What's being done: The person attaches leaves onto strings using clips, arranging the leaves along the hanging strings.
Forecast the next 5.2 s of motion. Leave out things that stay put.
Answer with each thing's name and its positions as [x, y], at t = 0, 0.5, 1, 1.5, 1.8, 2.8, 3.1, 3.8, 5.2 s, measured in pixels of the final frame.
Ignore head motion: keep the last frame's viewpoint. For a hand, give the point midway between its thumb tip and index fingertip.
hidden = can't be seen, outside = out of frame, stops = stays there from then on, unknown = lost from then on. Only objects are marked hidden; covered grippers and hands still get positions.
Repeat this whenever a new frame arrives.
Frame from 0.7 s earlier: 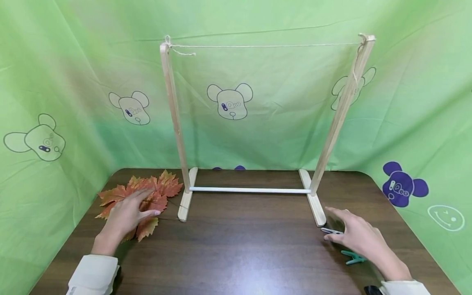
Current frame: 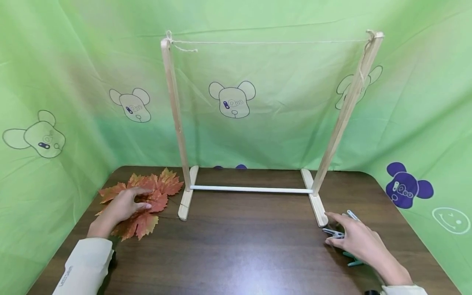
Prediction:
orange maple leaf: [118, 193] [118, 193] [117, 193] [117, 191] [117, 192] [120, 176] [119, 179] [133, 198] [155, 205]
gray-blue clothespin: [333, 234] [333, 234] [332, 233] [332, 234] [331, 233] [330, 224] [330, 216] [326, 208] [314, 188]
left hand: [165, 198] [165, 200] [164, 202] [163, 202] [161, 200] [162, 187] [166, 185] [176, 183] [204, 174]
right hand: [337, 227] [336, 228] [336, 231] [338, 235] [337, 235] [334, 224] [335, 217] [330, 209] [319, 188]

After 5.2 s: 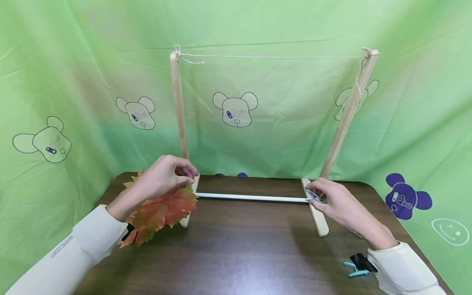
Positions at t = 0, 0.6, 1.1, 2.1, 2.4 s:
orange maple leaf: [161, 209] [179, 198] [191, 185] [203, 155] [204, 148]
gray-blue clothespin: [314, 196] [306, 184] [302, 170] [284, 135] [275, 123]
left hand: [207, 180] [216, 166] [220, 151] [225, 119] [224, 111]
right hand: [319, 196] [312, 185] [310, 173] [295, 136] [285, 124]

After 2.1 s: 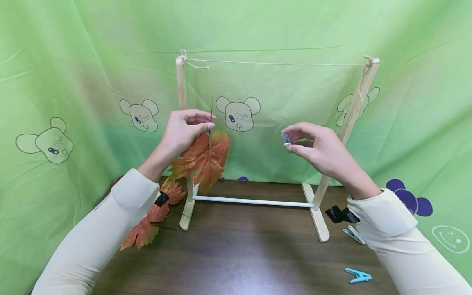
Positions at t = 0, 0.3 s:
gray-blue clothespin: [287, 139] [278, 127]
right hand: [297, 141] [288, 128]

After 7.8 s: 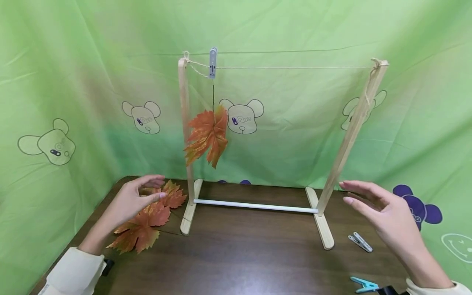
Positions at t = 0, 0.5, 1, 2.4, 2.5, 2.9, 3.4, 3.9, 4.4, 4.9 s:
orange maple leaf: [136, 234] [136, 234] [136, 234] [136, 234] [136, 234] [136, 234] [136, 234] [135, 224] stops
left hand: [178, 185] [178, 203] [181, 214] [189, 226] stops
right hand: [356, 191] [365, 217] [366, 237] [360, 266] [361, 267] [361, 271] [360, 272] [356, 270] [359, 270] [360, 272]

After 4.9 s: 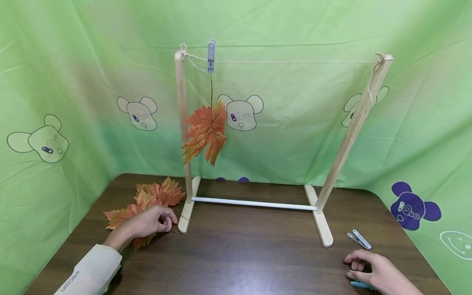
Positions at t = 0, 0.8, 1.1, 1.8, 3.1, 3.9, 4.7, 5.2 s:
orange maple leaf: [131, 224] [132, 223] [132, 223] [132, 227] [137, 219] [149, 229] [169, 232] [183, 224]
turquoise clothespin: [360, 284] [359, 275] [357, 272] [358, 272] [351, 248] [340, 234] [330, 219] [320, 206]
left hand: [185, 228] [185, 229] [186, 228] [188, 223] [190, 209] [203, 209] [219, 203] [226, 192]
right hand: [360, 270] [362, 276] [362, 274] [364, 273] [356, 249] [344, 234] [335, 219] [325, 208]

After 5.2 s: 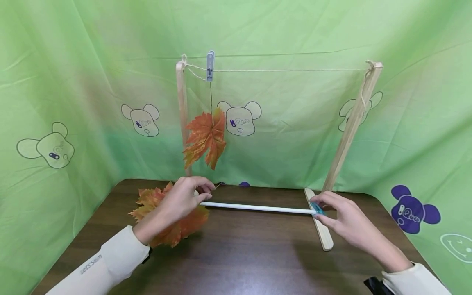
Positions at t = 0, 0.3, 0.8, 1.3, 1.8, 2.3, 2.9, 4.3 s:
orange maple leaf: [182, 223] [188, 220] [205, 215] [222, 210] [234, 204] [241, 195] [250, 185] [259, 159]
turquoise clothespin: [317, 208] [311, 203] [304, 192] [299, 179] [295, 168] [293, 158] [290, 141] [280, 99]
left hand: [226, 195] [230, 190] [239, 182] [251, 174] [259, 165] [266, 156] [272, 141] [278, 112]
right hand: [323, 210] [317, 204] [311, 194] [306, 181] [303, 169] [303, 159] [300, 141] [290, 93]

